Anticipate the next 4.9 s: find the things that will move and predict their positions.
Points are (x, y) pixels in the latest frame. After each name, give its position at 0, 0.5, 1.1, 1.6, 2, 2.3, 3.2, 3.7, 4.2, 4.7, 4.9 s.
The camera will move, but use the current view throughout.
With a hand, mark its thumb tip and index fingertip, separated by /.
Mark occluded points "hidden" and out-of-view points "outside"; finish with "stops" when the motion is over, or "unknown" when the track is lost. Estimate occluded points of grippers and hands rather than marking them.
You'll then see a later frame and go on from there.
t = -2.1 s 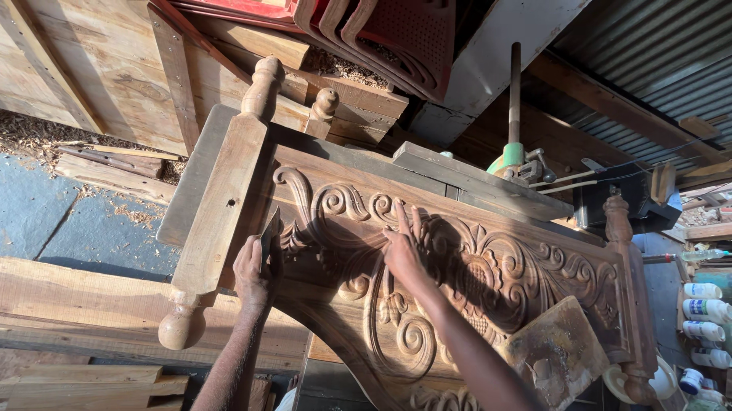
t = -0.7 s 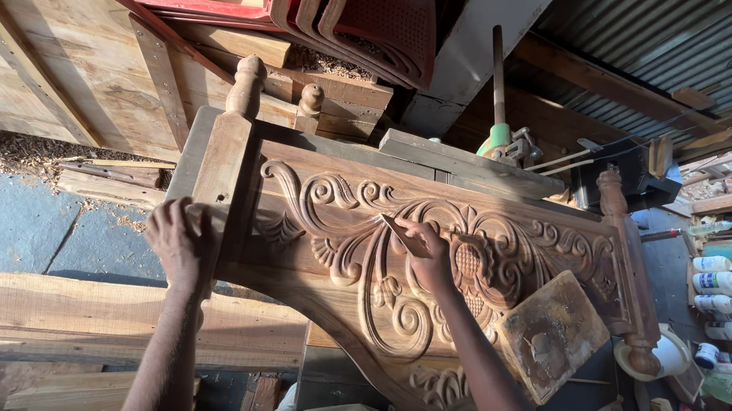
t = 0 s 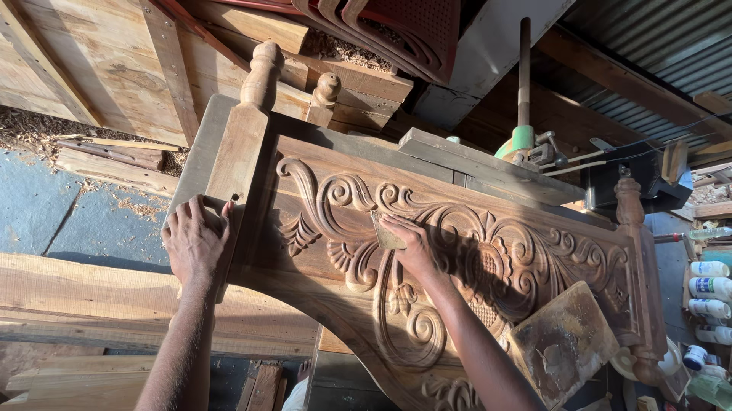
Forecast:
blue plastic scraper card: (388, 232) (421, 218) (393, 227) (380, 234) (388, 219) (437, 222) (565, 372) (568, 390) (552, 387) (530, 335) (443, 277)
left hand: (232, 209)/(194, 199) (230, 212)/(196, 204) (228, 212)/(193, 203) (226, 210)/(192, 203) (225, 211)/(192, 206) (227, 209)/(193, 206) (490, 387)/(507, 357) (514, 396)/(529, 367) (502, 381)/(520, 362) (247, 256)/(233, 243) (202, 232)/(193, 246)
right hand: (395, 244)/(380, 221) (413, 225)/(411, 213) (404, 236)/(387, 223) (381, 245)/(372, 227) (402, 235)/(397, 226) (432, 222)/(427, 227) outside/(564, 387) outside/(575, 398) outside/(567, 403) (537, 354)/(546, 348) (455, 298)/(449, 281)

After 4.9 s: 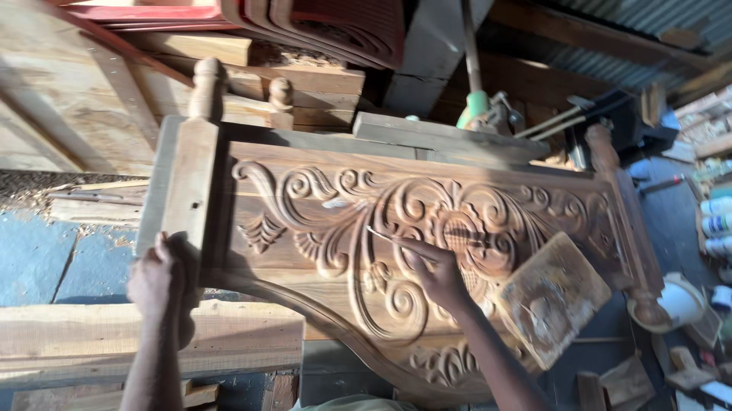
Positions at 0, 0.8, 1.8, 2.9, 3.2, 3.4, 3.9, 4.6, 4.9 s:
blue plastic scraper card: (396, 241) (338, 216) (348, 192) (345, 191) (354, 185) (354, 193) (356, 187) (359, 191) (357, 198)
right hand: (411, 258)/(401, 243) (350, 241)/(333, 207) (355, 193)/(331, 190) (356, 191)/(341, 189) (354, 192)/(353, 179) (352, 199)/(351, 190) (356, 196)/(365, 196) (361, 200)/(366, 204) (358, 207)/(360, 210)

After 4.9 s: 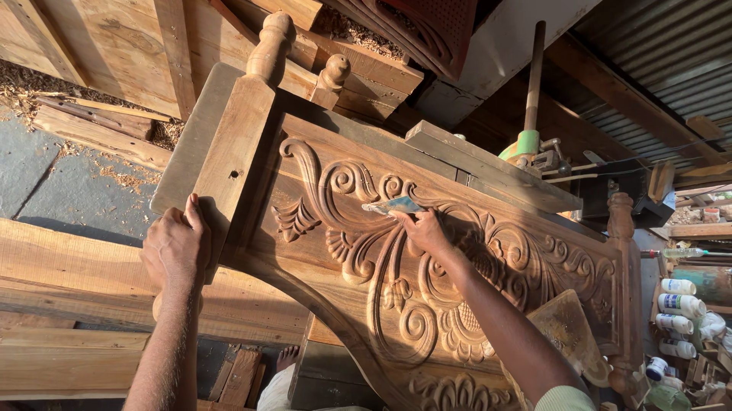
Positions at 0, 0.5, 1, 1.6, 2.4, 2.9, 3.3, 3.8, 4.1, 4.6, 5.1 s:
blue plastic scraper card: (399, 207) (408, 193) (400, 210) (380, 228) (366, 226) (356, 227) (371, 217) (361, 216) (361, 218) stops
right hand: (399, 217)/(398, 219) (404, 200)/(402, 197) (398, 212)/(392, 205) (383, 232)/(374, 216) (370, 251)/(372, 209) (375, 252)/(366, 208) (385, 235)/(364, 224) (373, 235)/(364, 202) (382, 239)/(365, 213) (358, 247)/(361, 204) (370, 242)/(359, 212)

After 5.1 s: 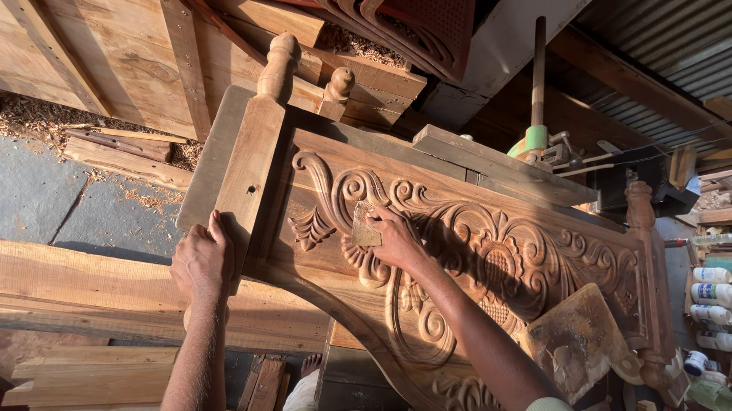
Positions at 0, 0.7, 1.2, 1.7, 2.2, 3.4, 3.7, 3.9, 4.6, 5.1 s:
blue plastic scraper card: (366, 226) (364, 216) (373, 218) (373, 218) (379, 217) (385, 228) (422, 236) (394, 271) (192, 201) (199, 188)
left hand: (215, 216)/(210, 242) (215, 215)/(210, 242) (213, 215)/(208, 239) (214, 216)/(208, 243) (214, 217)/(209, 244) (215, 216)/(210, 244) (215, 214)/(203, 232) (286, 258)/(261, 225) (190, 209)/(188, 211) (202, 201)/(195, 203)
right hand: (381, 247)/(368, 218) (380, 238)/(372, 209) (384, 239)/(377, 211) (378, 234)/(379, 237) (388, 233)/(374, 214) (409, 246)/(390, 231) (423, 251)/(425, 264) (402, 288)/(396, 292) (376, 237)/(393, 216) (354, 223)/(377, 211)

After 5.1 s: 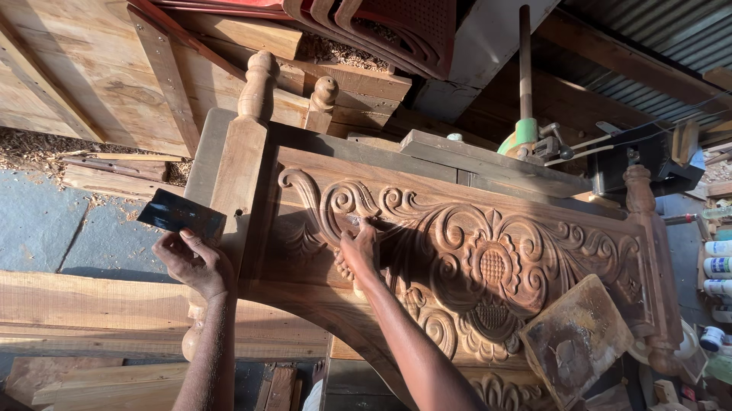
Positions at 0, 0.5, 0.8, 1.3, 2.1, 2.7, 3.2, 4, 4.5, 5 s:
blue plastic scraper card: (181, 217) (180, 219) (180, 220) (181, 220) (354, 259) (386, 218) (376, 237) (446, 247) (463, 368) (451, 360)
left hand: (185, 230)/(179, 232) (183, 232)/(179, 234) (183, 233)/(179, 235) (186, 233)/(182, 234) (336, 270)/(337, 265) (246, 246)/(225, 229) (257, 273)/(224, 230) (260, 270)/(229, 227) (448, 355)/(444, 342) (450, 346)/(449, 351)
right hand: (344, 234)/(368, 219) (344, 238)/(354, 212) (369, 249)/(379, 224) (356, 250)/(354, 226) (392, 295)/(408, 264) (383, 226)/(379, 218) (379, 237)/(367, 233) (435, 264)/(436, 253) (466, 380)/(465, 354) (493, 402)/(481, 381)

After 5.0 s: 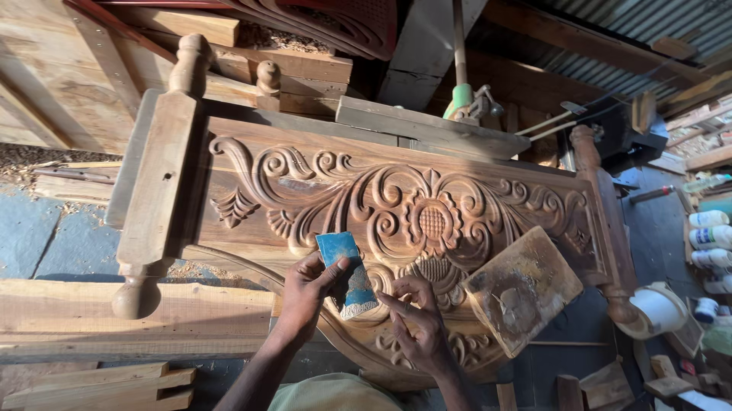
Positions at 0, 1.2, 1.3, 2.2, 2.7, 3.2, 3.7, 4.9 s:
blue plastic scraper card: (347, 274) (59, 212) (66, 205) (67, 185) (98, 194) (112, 187) outside outside
left hand: (343, 260)/(346, 267) (41, 213)/(50, 217) (51, 207)/(70, 206) (50, 172)/(84, 187) (72, 186)/(119, 209) (94, 182)/(114, 196) outside outside
right hand: (394, 315)/(377, 292) (300, 209)/(293, 186) (295, 201)/(289, 180) (258, 180)/(275, 162) (234, 158)/(237, 165) (250, 181)/(267, 169) (268, 181)/(283, 158) (327, 139)/(294, 107)

